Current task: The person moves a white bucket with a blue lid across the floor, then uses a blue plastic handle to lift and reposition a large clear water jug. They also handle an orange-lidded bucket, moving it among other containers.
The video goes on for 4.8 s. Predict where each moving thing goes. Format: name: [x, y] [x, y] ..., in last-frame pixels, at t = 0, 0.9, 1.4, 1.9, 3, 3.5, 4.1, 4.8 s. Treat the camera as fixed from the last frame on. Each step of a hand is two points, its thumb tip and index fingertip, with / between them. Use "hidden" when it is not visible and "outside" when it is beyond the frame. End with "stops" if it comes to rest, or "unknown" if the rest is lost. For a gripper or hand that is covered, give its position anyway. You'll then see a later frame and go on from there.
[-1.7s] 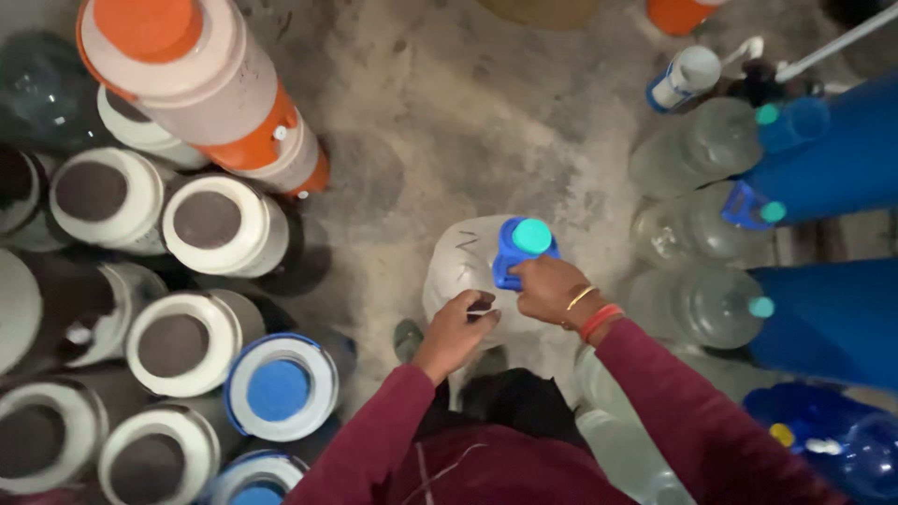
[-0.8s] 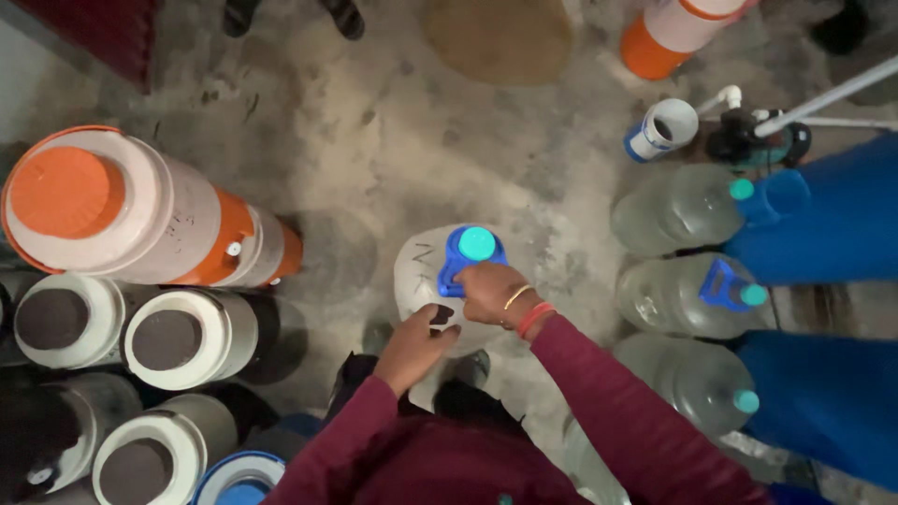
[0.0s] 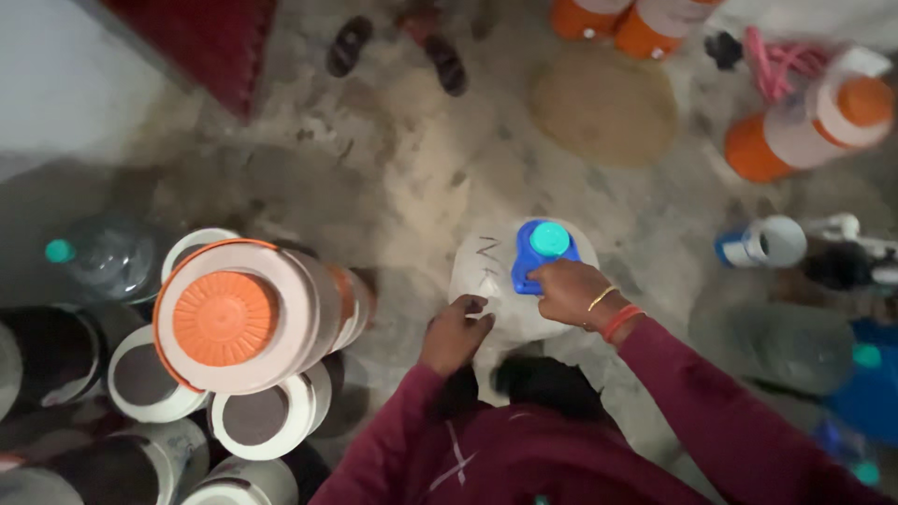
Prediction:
large clear water jug with teal cap: [516, 275] [333, 114] [223, 97] [147, 117] [315, 98] [427, 121] [468, 172] [471, 164]
blue plastic jug handle: [536, 261] [338, 112] [243, 87] [172, 111] [286, 131] [401, 157] [448, 189] [432, 191]
left hand: [491, 318]/[481, 302] [385, 205]/[369, 202] [317, 175]/[306, 179] [254, 173]/[249, 188] [356, 63]/[370, 86] [411, 28]/[423, 43] [383, 37]/[391, 46] [428, 170]/[434, 169]
right hand: [550, 299]/[531, 279] [369, 124]/[353, 129] [279, 91]/[265, 103] [202, 95]/[201, 116] [274, 99]/[290, 116] [385, 135]/[393, 141] [441, 159]/[439, 174] [416, 200]/[408, 209]

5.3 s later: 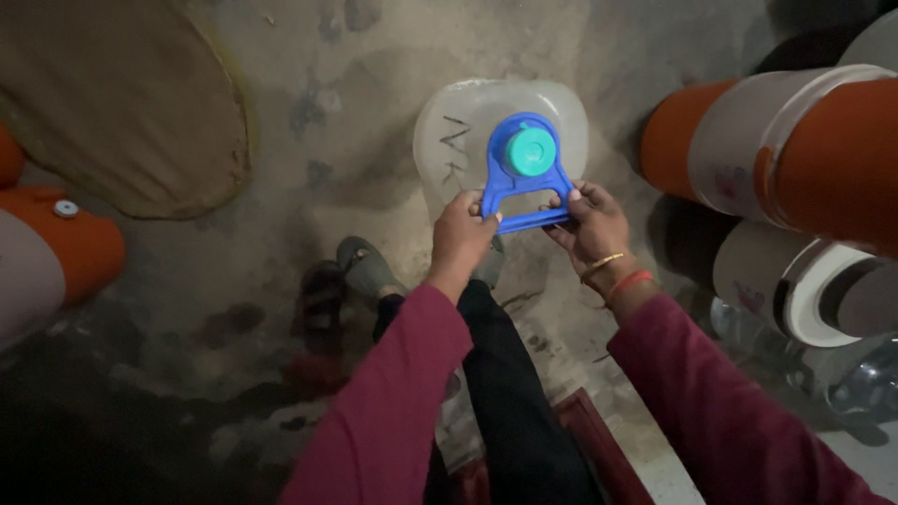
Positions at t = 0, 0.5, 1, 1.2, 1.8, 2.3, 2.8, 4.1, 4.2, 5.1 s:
blue plastic jug handle: [529, 182] [533, 185] [534, 178] [534, 179] [525, 178] [529, 178] [531, 178] [252, 229] [93, 256] hidden
left hand: [501, 216]/[485, 200] [507, 220]/[494, 201] [514, 211]/[502, 198] [510, 218]/[498, 200] [499, 175]/[480, 174] [499, 142]/[486, 142] [513, 140]/[489, 141] [99, 219]/[130, 183] outside unknown
right hand: [575, 189]/[567, 184] [583, 190]/[573, 183] [580, 183]/[570, 177] [572, 185]/[562, 175] [567, 163]/[556, 169] [552, 140]/[545, 135] [548, 139]/[547, 141] [335, 271]/[352, 204] [200, 307]/[230, 241] unknown

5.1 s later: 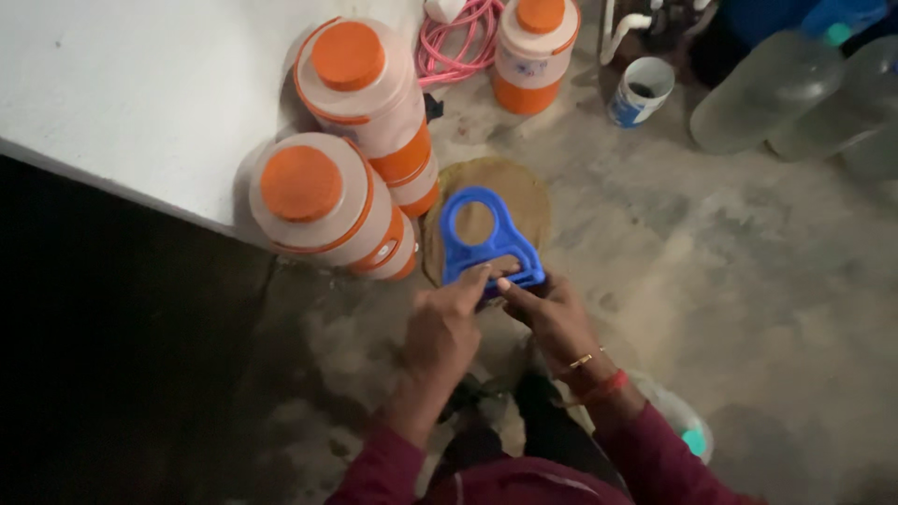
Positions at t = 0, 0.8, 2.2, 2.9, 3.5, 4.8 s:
blue plastic jug handle: [485, 247] [369, 158] [281, 102] [349, 57] [616, 155] outside
orange and white water cooler: [326, 203] [326, 203] [345, 233] [454, 235] [672, 276] [865, 384]
left hand: [473, 298]/[493, 265] [382, 214]/[379, 188] [274, 149]/[283, 127] [342, 115]/[348, 89] [577, 192]/[596, 173] [887, 176]/outside
right hand: [505, 286]/[503, 281] [466, 220]/[460, 211] [332, 206]/[344, 222] [412, 173]/[432, 175] [700, 235]/[727, 258] outside

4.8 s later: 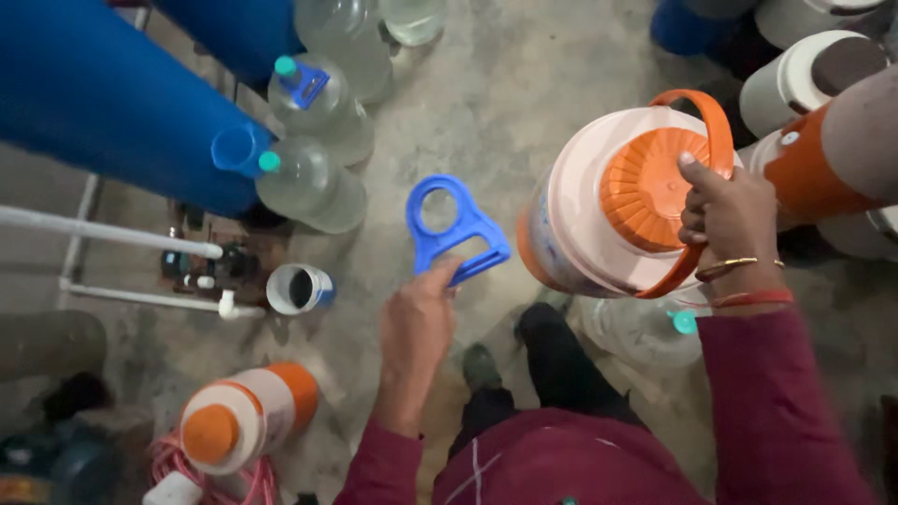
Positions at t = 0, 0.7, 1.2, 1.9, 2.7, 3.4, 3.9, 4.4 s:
blue plastic jug handle: [453, 231] [536, 82] outside outside outside outside outside [535, 10]
orange and white water cooler: [624, 206] [730, 50] outside outside outside [687, 27] [684, 101] [717, 73]
left hand: [454, 283]/[459, 263] [531, 131]/[535, 113] [477, 40]/[478, 18] outside outside outside outside [513, 6]/[527, 5]
right hand: [686, 156]/[701, 174] [777, 7]/[774, 17] outside outside outside [793, 7]/[770, 44] [728, 122]/[723, 115] [780, 88]/[764, 85]

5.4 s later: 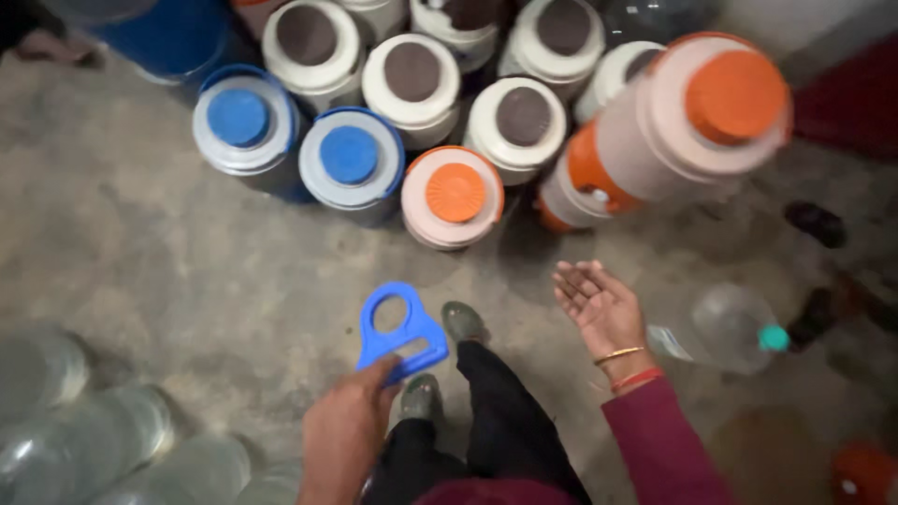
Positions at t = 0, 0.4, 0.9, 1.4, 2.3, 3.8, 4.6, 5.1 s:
blue plastic jug handle: [398, 332] [488, 404] outside outside outside outside outside outside
left hand: [396, 395]/[394, 366] [462, 460]/[471, 439] outside outside outside outside outside outside
right hand: [599, 271]/[582, 272] [656, 434]/[642, 419] outside outside outside outside outside outside

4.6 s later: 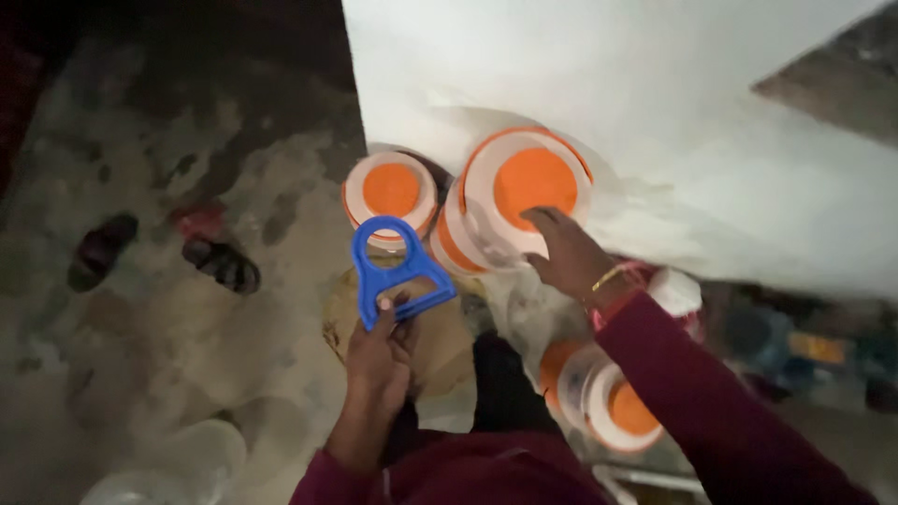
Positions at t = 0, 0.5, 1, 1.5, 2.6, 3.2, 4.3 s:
blue plastic jug handle: [396, 274] [393, 291] [378, 318] [333, 411] outside outside outside
orange and white water cooler: [522, 194] [512, 209] [514, 204] [511, 200] outside outside outside
left hand: [383, 303]/[391, 293] [397, 325]/[402, 317] [392, 355]/[392, 347] [358, 440]/[356, 429] outside outside outside
right hand: [528, 256]/[523, 211] [522, 187]/[493, 129] [522, 176]/[514, 138] [521, 211]/[516, 188] outside outside outside

